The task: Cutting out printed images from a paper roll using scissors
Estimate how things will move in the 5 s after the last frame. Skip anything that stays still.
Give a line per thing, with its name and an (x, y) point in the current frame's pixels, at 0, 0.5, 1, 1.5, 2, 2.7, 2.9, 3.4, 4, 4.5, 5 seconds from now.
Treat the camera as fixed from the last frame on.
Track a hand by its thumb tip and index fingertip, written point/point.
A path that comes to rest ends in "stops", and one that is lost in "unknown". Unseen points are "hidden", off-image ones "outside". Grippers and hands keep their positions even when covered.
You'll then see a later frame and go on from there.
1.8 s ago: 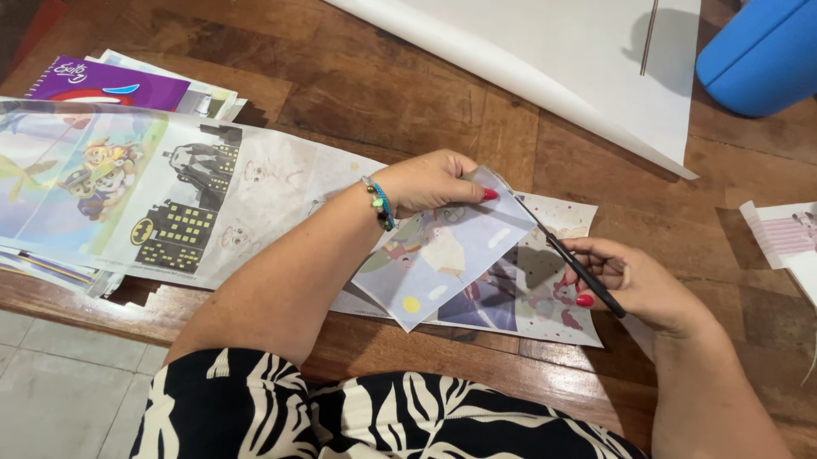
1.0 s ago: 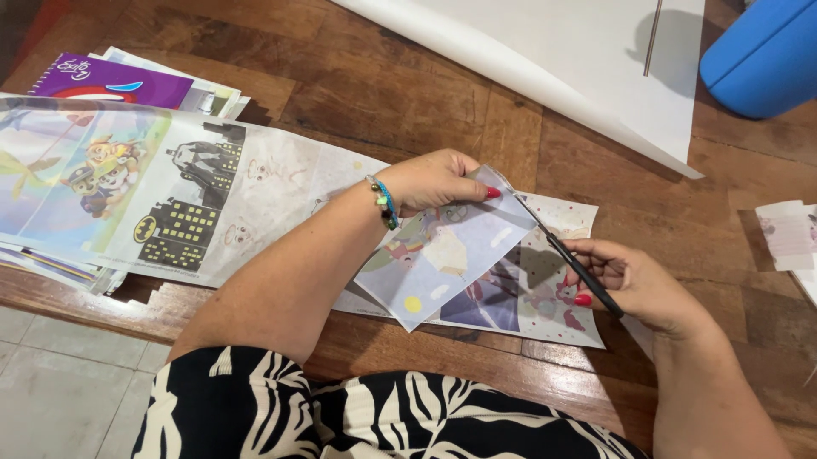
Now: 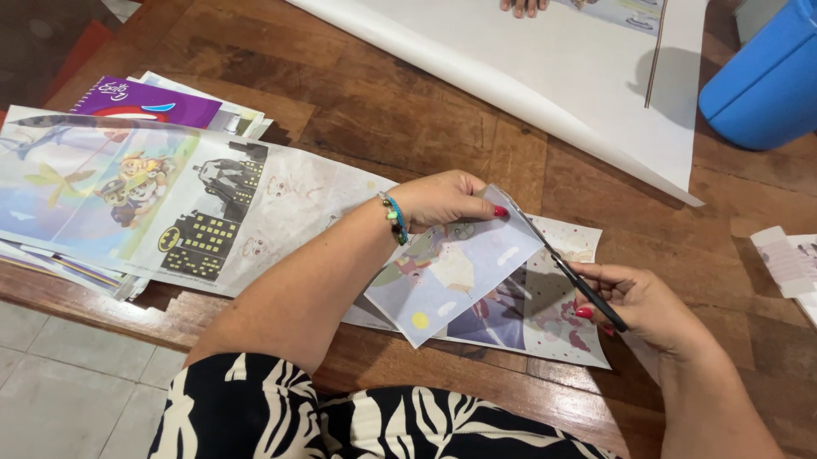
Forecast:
black-handled scissors: (563, 264) (562, 264) (562, 262) (562, 264) (562, 270) (560, 270) (560, 270) (560, 269) (548, 262) (570, 254) (683, 260)
translucent pale blue cartoon print with a yellow sun: (454, 265) (455, 266) (460, 260) (469, 260) (476, 262) (475, 261) (475, 261) (474, 260) (474, 269) (474, 271) (448, 279)
left hand: (504, 215)/(498, 224) (505, 214)/(491, 223) (505, 203)/(479, 210) (512, 214)/(514, 222) (518, 223)/(514, 235) (520, 221)/(482, 226) (521, 221)/(477, 219) (522, 218)/(479, 221) (522, 226)/(488, 228) (521, 225)/(503, 240) (490, 261)/(496, 272)
right hand: (578, 314)/(568, 268) (577, 312)/(568, 268) (578, 312)/(570, 264) (566, 305)/(561, 262) (562, 301)/(559, 261) (564, 309)/(560, 260) (562, 309)/(558, 260) (563, 307)/(558, 259) (570, 306)/(565, 265) (590, 302)/(588, 260) (697, 299)/(699, 266)

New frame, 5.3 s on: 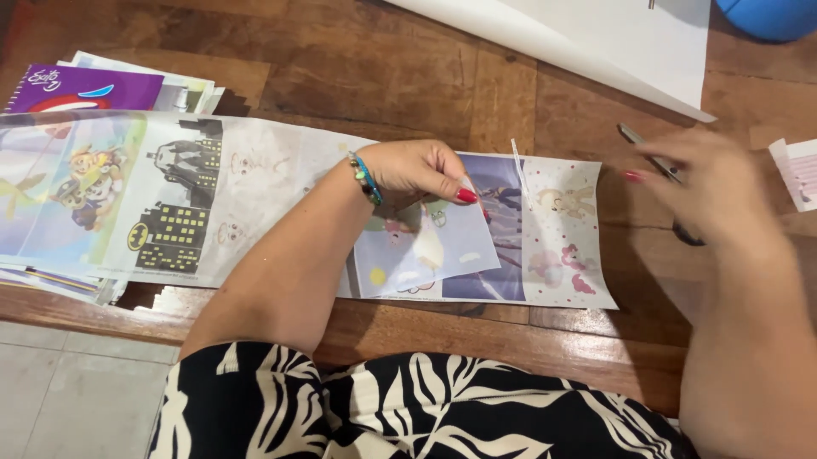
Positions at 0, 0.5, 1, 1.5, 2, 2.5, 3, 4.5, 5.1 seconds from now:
translucent pale blue cartoon print with a yellow sun: (425, 236) (421, 239) (432, 231) (434, 231) (435, 230) (436, 233) (448, 236) stops
left hand: (469, 200)/(465, 213) (470, 220)/(471, 221) (477, 184)/(461, 195) (479, 185)/(477, 198) (482, 184)/(466, 197) (479, 186)/(472, 200) (490, 190)/(485, 206) (487, 198)/(481, 210) (487, 197)/(481, 208)
right hand: (636, 178)/(636, 149) (532, 165)/(537, 153) (626, 137)/(635, 145) (613, 141)/(625, 146) (613, 141)/(626, 146) (611, 144)/(625, 149) (775, 131)/(768, 123) (505, 181)/(514, 177) (530, 160)/(531, 153)

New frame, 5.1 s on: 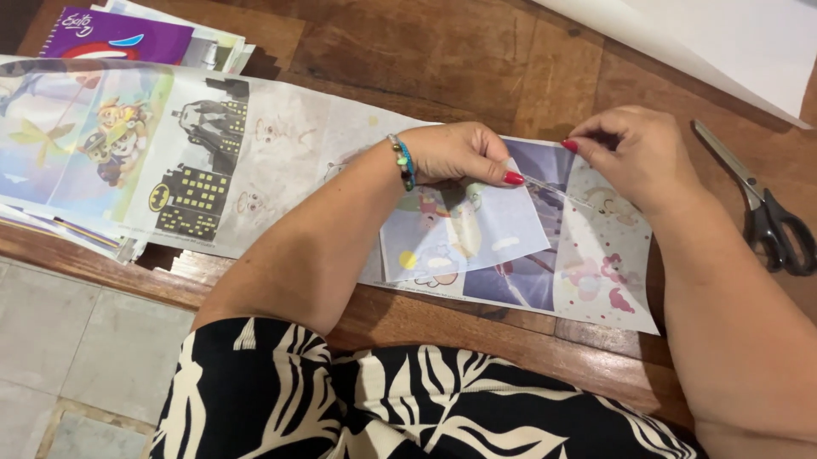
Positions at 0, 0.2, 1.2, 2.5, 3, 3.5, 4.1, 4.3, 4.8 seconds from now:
translucent pale blue cartoon print with a yellow sun: (463, 224) (463, 228) (458, 228) (473, 229) (580, 236) (647, 228) (609, 234) stops
thin translucent paper trimming: (559, 194) (559, 194) (527, 181) hidden hidden hidden hidden hidden hidden
left hand: (515, 183)/(508, 194) (517, 185)/(493, 193) (507, 191)/(508, 194) (524, 172)/(501, 186) (551, 192)/(579, 129) (334, 293)/(338, 251) (324, 286)/(321, 271) (318, 283)/(328, 276) (361, 343)/(350, 261)
right hand: (571, 144)/(573, 137) (583, 136)/(588, 131) (533, 187)/(527, 163) unknown

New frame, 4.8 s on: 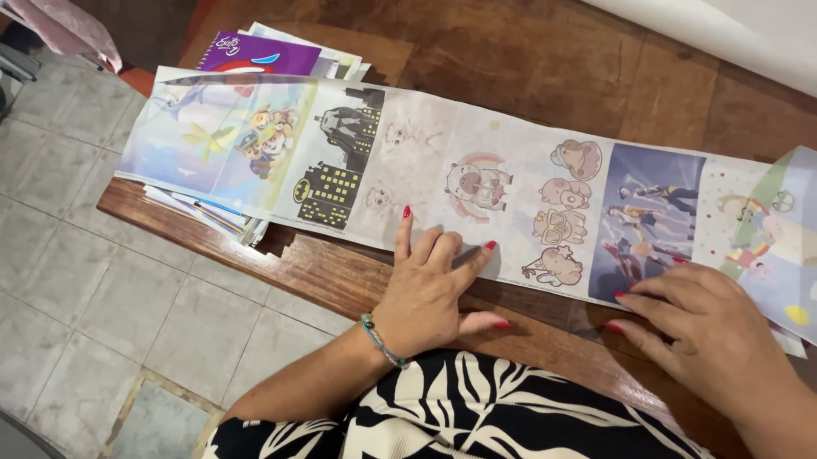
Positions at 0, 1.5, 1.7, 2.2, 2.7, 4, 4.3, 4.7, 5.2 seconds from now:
left hand: (507, 325)/(491, 249) (530, 308)/(495, 226) (530, 311)/(501, 225) (527, 309)/(498, 226) (526, 311)/(500, 227) (500, 359)/(481, 270) (464, 340)/(434, 259) (445, 328)/(415, 254) (348, 235)/(368, 208)
right hand: (619, 324)/(624, 301) (629, 328)/(628, 302) (629, 329)/(628, 303) (632, 331)/(632, 303) (634, 328)/(632, 301) (620, 354)/(607, 303) (619, 351)/(609, 303) (611, 339)/(599, 296) (536, 340)/(516, 269)

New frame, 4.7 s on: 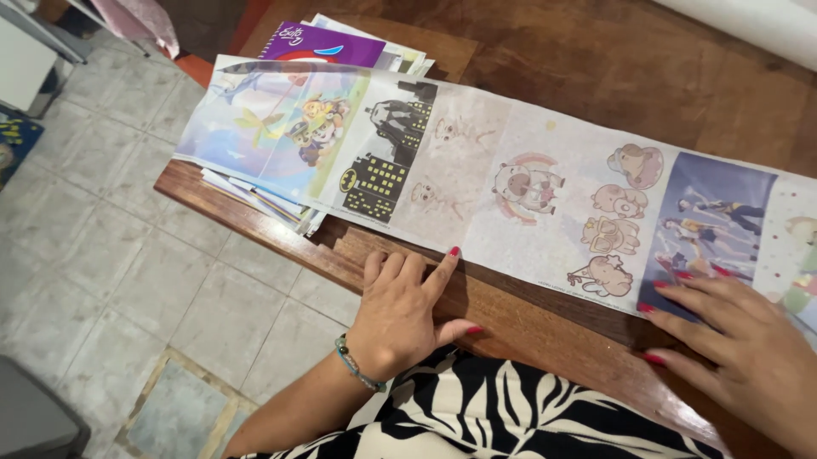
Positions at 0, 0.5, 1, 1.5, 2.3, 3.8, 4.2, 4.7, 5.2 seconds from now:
left hand: (480, 328)/(454, 251) (390, 227)/(412, 202) (396, 225)/(421, 196) (452, 296)/(459, 245) (454, 292)/(454, 251) stops
right hand: (652, 355)/(643, 309) (570, 349)/(557, 275) (568, 342)/(555, 271) (533, 340)/(529, 275) (551, 331)/(552, 281) (566, 199)/(566, 153) (500, 240)/(496, 192) (503, 236)/(496, 188) (480, 275)/(471, 210)

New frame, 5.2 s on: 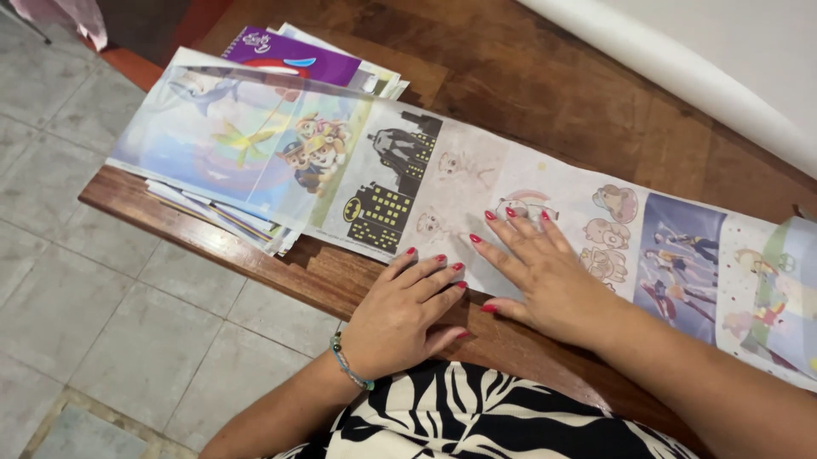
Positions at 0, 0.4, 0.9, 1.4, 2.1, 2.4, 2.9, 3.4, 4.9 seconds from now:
translucent pale blue cartoon print with a yellow sun: (781, 293) (781, 293) (781, 293) (781, 293) (781, 293) (781, 293) (781, 293) outside (607, 322)
left hand: (467, 332)/(465, 289) (466, 328)/(466, 288) (471, 322)/(471, 287) (473, 321)/(473, 286) (473, 320)/(475, 286) (472, 319)/(475, 282) (473, 318)/(489, 282) (633, 351)/(681, 315) (637, 302)/(651, 295)
right hand: (484, 307)/(473, 243) (482, 319)/(473, 253) (545, 321)/(554, 243) (593, 317)/(643, 211) (623, 440)/(597, 386) outside outside outside (713, 415)/(682, 394)

